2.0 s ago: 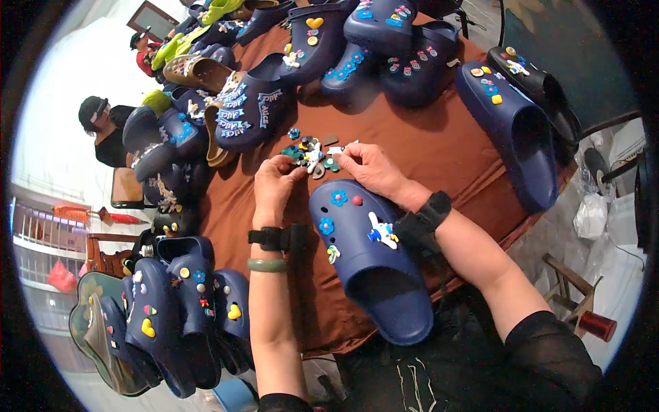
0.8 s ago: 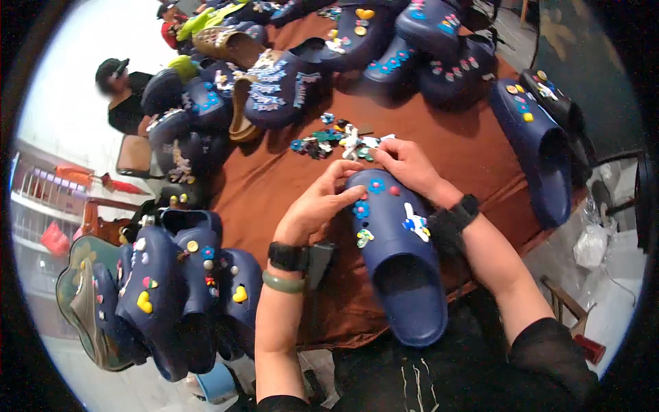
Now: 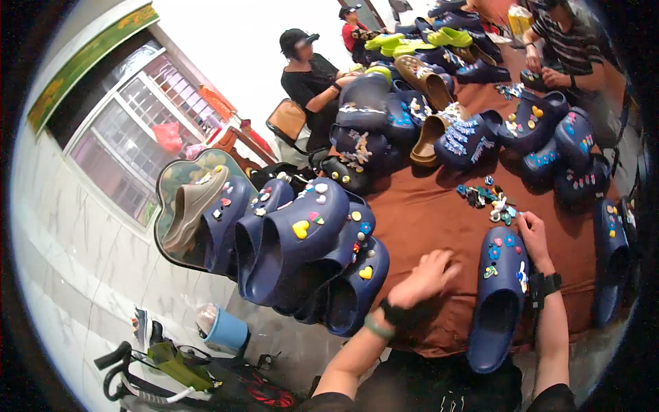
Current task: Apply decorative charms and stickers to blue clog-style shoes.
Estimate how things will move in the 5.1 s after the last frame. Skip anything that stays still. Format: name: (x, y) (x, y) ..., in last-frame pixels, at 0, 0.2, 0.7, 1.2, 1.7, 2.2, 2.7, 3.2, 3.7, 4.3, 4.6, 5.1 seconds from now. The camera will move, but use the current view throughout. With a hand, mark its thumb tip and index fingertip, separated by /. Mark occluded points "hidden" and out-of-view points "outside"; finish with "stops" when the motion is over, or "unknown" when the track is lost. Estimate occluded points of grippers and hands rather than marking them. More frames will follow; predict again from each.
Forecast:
left hand: (456, 273)/(448, 252) (432, 327)/(421, 294) (431, 320)/(421, 301) (435, 316)/(425, 300) (422, 318)/(415, 304) (423, 312)/(418, 298) (420, 320)/(417, 304) (420, 328)/(418, 312) (415, 321)/(413, 306) (410, 322)/(407, 307) (423, 323)/(418, 308) (422, 325)/(416, 310)
right hand: (517, 216)/(517, 226) (519, 214)/(518, 225) (528, 214)/(527, 224) (536, 205)/(536, 213) (525, 227)/(524, 230) (533, 241)/(532, 246) (531, 220)/(532, 221) (527, 232)/(530, 233) (513, 224)/(512, 224) (516, 224)/(519, 225) (524, 226)/(526, 224) (522, 224)/(525, 224)

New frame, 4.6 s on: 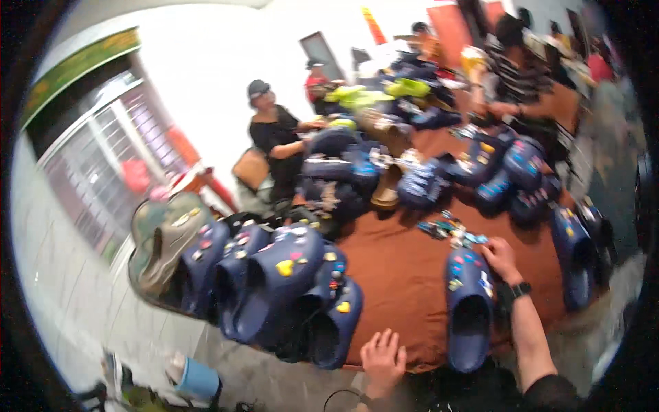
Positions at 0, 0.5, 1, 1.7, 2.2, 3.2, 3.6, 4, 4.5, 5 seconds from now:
navy clog with blue flower charms: (470, 305) (470, 305) (470, 305) (470, 305) (482, 301) (551, 269) stops
left hand: (402, 348)/(395, 336) (402, 350)/(394, 338) (409, 348)/(401, 335) (408, 343)/(399, 329) (471, 306)/(459, 273) (455, 305)/(429, 272) (438, 294)/(396, 265) (433, 263)/(393, 243) unknown
right hand: (482, 249)/(484, 247) (481, 248)/(483, 248) (490, 249)/(492, 250) (487, 265)/(488, 260) (519, 335)/(518, 333) (493, 318)/(494, 311) (439, 264)/(441, 264) stops

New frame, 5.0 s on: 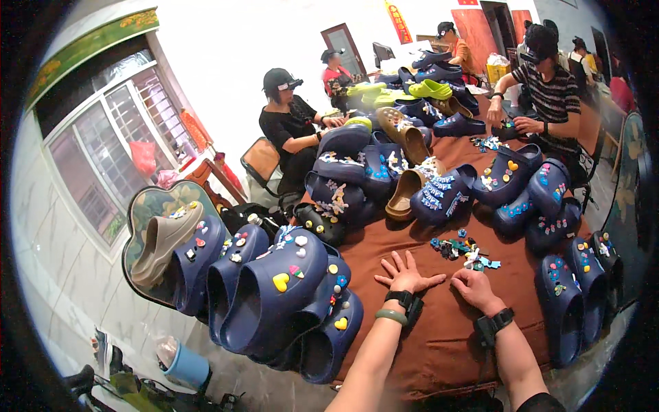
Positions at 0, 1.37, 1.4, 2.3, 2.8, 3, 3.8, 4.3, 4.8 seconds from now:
navy clog with yellow heart and pink bow charms: (274, 290) (274, 290) (274, 290) (274, 290) (274, 290) (274, 290) (274, 290) (274, 290) (261, 275)
pile of small colorful charms: (463, 252) (477, 253) (477, 254) (466, 269) (462, 268) (455, 273) (460, 269) stops
pink watermelon charm: (295, 271) (295, 271) (295, 271) (295, 271) (295, 271) (295, 271) (295, 271) (295, 271) (285, 254)
right hand: (453, 281)/(454, 280) (477, 256)/(479, 246) (479, 253)/(480, 245) (478, 250)/(478, 246) (467, 263)/(473, 244) (466, 264)/(468, 245) (469, 258)/(473, 250) (460, 268)/(466, 247) (462, 268)/(472, 247)

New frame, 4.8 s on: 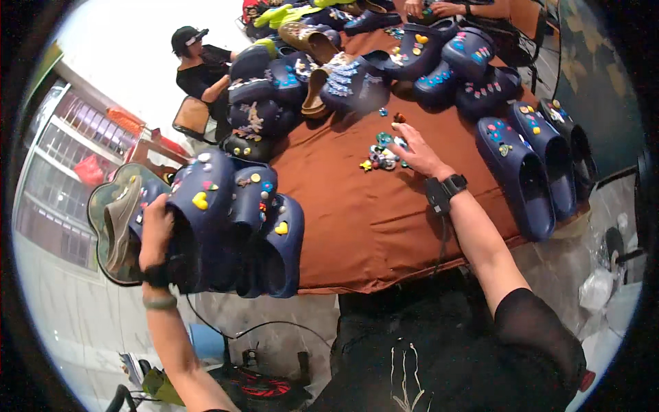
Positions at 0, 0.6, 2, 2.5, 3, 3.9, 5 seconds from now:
navy clog with yellow heart and pink bow charms: (198, 214) (375, 234) (388, 227) (392, 231) (391, 228) (390, 229) (403, 224)
pink watermelon charm: (209, 185) (391, 200) (400, 191) stops
left hand: (167, 209)/(168, 200) (350, 229)/(347, 218) (360, 192)/(353, 200) (368, 201)/(368, 221) (357, 193)/(360, 211) (366, 199)/(355, 211) (384, 176)/(370, 161)
right hand: (390, 148)/(396, 125) (402, 132)/(403, 131) (371, 172)/(369, 157) (383, 155)/(379, 158) (373, 164)/(368, 161) (369, 170)/(365, 163) (393, 174)/(382, 155)

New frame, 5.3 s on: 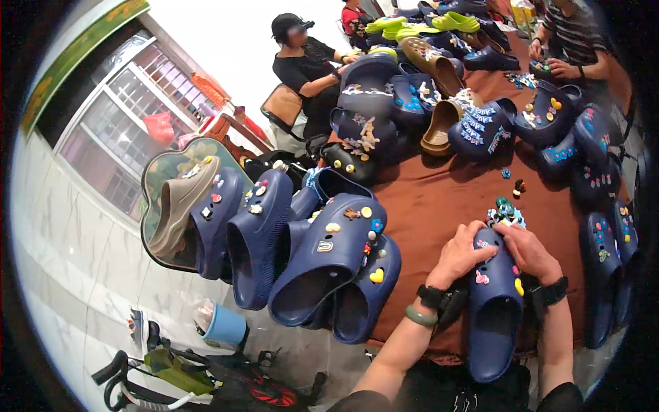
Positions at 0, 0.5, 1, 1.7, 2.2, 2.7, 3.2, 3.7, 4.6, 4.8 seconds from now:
left hand: (492, 250)/(483, 227) (470, 222)/(473, 218) (481, 246)/(477, 236) (476, 228)/(477, 229) (492, 250)/(470, 247) (486, 245)/(475, 243) (485, 236)/(476, 241) (456, 216)/(460, 229) (460, 221)/(454, 240) (467, 219)/(462, 233)
right hand: (505, 241)/(498, 230) (506, 209)/(503, 204) (503, 225)/(501, 224) (508, 221)/(507, 221) (508, 221)/(506, 221) (508, 220)/(506, 220) (508, 220)/(505, 221) (507, 220)/(505, 220) (507, 222)/(504, 222) (518, 214)/(514, 212)

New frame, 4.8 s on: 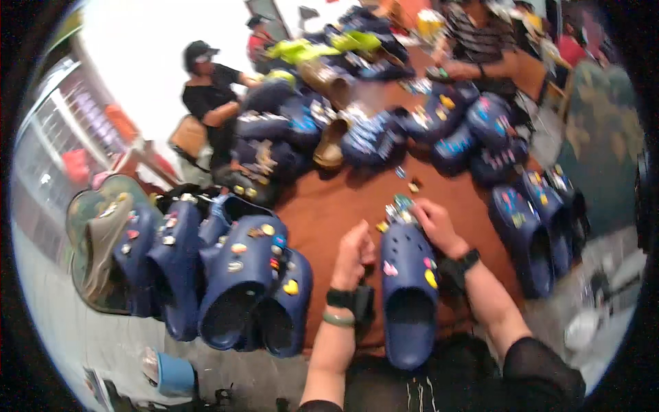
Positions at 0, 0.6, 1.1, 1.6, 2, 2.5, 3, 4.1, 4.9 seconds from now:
navy clog with yellow heart and pink bow charms: (410, 291) (412, 290) (412, 289) (413, 287) (403, 274) (404, 274) (404, 269) (394, 279) (409, 274)
pink watermelon charm: (429, 263) hidden hidden hidden hidden hidden hidden (424, 232) hidden
left hand: (361, 225)/(360, 239) (377, 224)/(381, 240) (380, 226)/(385, 243) (380, 224)/(385, 238) (369, 221)/(371, 239) (382, 229)/(373, 243) (382, 226)/(370, 243) (374, 229)/(362, 245) (385, 229)/(375, 244)
right hand: (413, 210)/(410, 209) (422, 259)/(423, 235) (430, 253)/(425, 241) (423, 255)/(430, 257) (413, 229)/(429, 241) (416, 234)/(422, 238) (415, 233)/(424, 233) (429, 221)/(422, 225) (428, 229)/(428, 237)

